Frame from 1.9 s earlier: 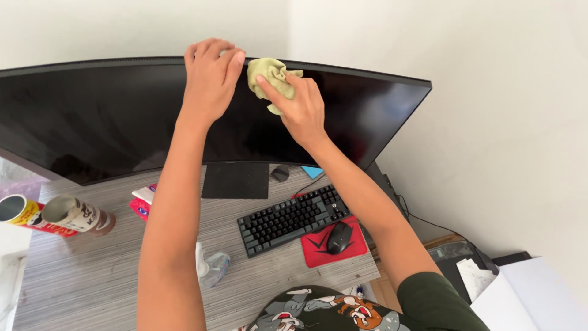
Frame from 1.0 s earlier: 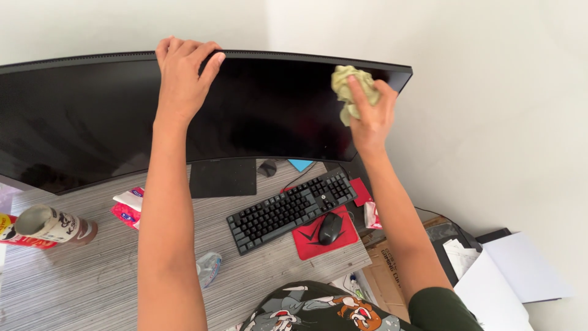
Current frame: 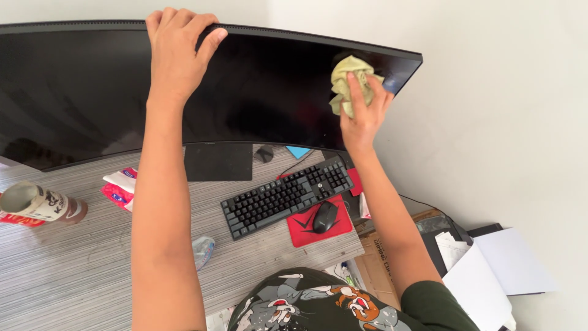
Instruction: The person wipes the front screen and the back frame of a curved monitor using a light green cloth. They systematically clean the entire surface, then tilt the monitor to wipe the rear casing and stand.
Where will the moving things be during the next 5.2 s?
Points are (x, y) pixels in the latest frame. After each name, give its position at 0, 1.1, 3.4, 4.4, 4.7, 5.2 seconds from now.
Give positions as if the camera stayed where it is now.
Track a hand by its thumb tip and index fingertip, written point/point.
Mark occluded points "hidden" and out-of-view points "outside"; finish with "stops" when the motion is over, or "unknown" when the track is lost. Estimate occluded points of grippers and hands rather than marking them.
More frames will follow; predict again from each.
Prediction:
light green cloth: (352, 83) (329, 111) (340, 159) (254, 166) (326, 164) (316, 156)
right hand: (353, 93)/(351, 76) (335, 123)/(340, 105) (350, 157)/(348, 150) (261, 161)/(270, 155) (330, 163)/(344, 162) (322, 156)/(333, 152)

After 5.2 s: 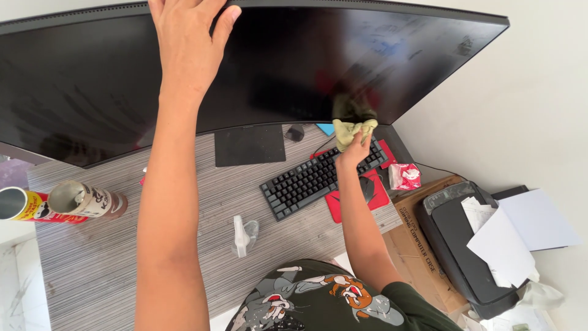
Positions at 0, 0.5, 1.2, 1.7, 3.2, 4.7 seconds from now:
light green cloth: (353, 132) (281, 138) (358, 144) (366, 137) (342, 136) (252, 150)
left hand: (233, 3)/(227, 7) (233, 7)/(224, 12) (235, 3)/(226, 5) (231, 1)/outside (133, 46)/(125, 11) (217, 245)/(208, 226)
right hand: (360, 132)/(369, 127) (287, 132)/(294, 125) (368, 142)/(362, 136) (375, 135)/(372, 129) (351, 131)/(348, 130) (259, 141)/(254, 141)

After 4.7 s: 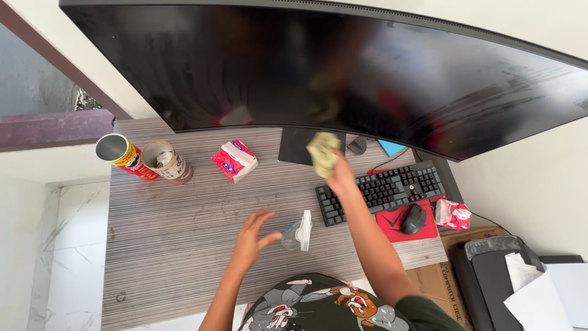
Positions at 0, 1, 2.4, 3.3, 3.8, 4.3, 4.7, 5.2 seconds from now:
light green cloth: (322, 153) (341, 142) (297, 155) (311, 142) (282, 140) (242, 140) (206, 143) (211, 134)
left hand: (281, 234)/(275, 214) (304, 259)/(294, 209) (285, 145)/(293, 147) (306, 134)/(301, 134) (270, 133)/(269, 134) (231, 137)/(233, 138) (196, 143)/(198, 144) (208, 131)/(195, 132)
right hand: (331, 146)/(327, 145) (347, 137)/(356, 133) (306, 184)/(301, 180) (298, 193)/(294, 187) stops

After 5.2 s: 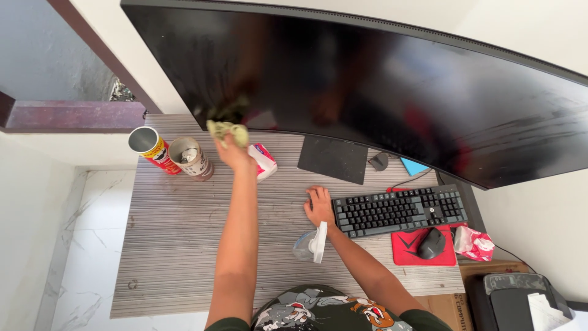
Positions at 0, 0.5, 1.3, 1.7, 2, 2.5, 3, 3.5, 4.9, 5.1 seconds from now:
light green cloth: (229, 132) (303, 154) (237, 148) (196, 144) (201, 137) (213, 138) (253, 139) (300, 143) (309, 117) (308, 124)
left hand: (226, 129)/(213, 130) (299, 154)/(288, 146) (155, 118)/(162, 100) (153, 85)/(186, 77) (157, 83)/(171, 82) (169, 81)/(178, 81) (169, 83)/(175, 82) stops
right hand: (308, 200)/(305, 193) (319, 185)/(312, 184) (245, 162)/(238, 139) (200, 144)/(194, 144) (201, 139)/(192, 137) (220, 141)/(212, 136) (260, 143)/(252, 136) (307, 147)/(298, 139) (313, 120)/(303, 109) (313, 126)/(303, 117)

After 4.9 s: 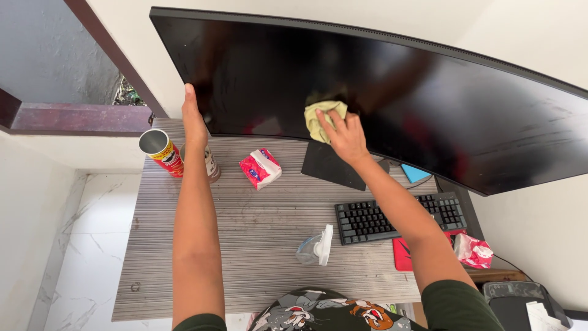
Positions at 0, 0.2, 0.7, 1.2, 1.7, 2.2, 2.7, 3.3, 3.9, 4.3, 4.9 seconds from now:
light green cloth: (323, 120) (321, 127) (334, 146) (473, 74) (409, 56) (363, 61) (294, 114) (367, 164) (427, 238) (440, 275) (445, 238)
left hand: (185, 85)/(191, 88) (186, 85)/(192, 87) (189, 84)/(193, 84) (189, 85)/(193, 85) (189, 88)/(190, 86) (188, 87)/(190, 86) (183, 81)/(184, 84) (350, 191)/(340, 167) (411, 219)/(420, 211) (440, 215)/(450, 213) (458, 256)/(446, 198)
right hand: (328, 122)/(318, 112) (326, 128)/(317, 120) (337, 155)/(336, 146) (468, 68)/(502, 64) (389, 66)/(426, 48) (355, 69)/(371, 49) (299, 132)/(293, 108) (405, 131)/(379, 124) (479, 199)/(446, 196) (426, 254)/(422, 239) (479, 243)/(446, 227)

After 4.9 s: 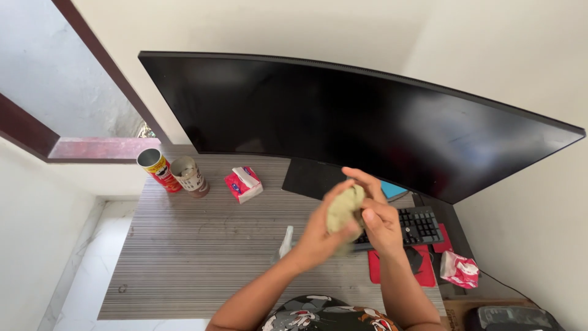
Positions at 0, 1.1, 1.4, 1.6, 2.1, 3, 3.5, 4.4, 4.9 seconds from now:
light green cloth: (345, 211) (322, 88) (304, 93) (285, 90) (235, 91) (168, 79) (301, 99) (197, 93) (140, 101)
left hand: (356, 227)/(349, 181) (348, 75)/(360, 69) (332, 75)/(347, 65) (309, 71)/(326, 64) (257, 63)/(271, 56) (183, 46)/(179, 31) (313, 80)/(332, 67) (200, 68)/(213, 49) (127, 69)/(138, 49)
right hand: (366, 212)/(344, 202) (386, 87)/(396, 69) stops

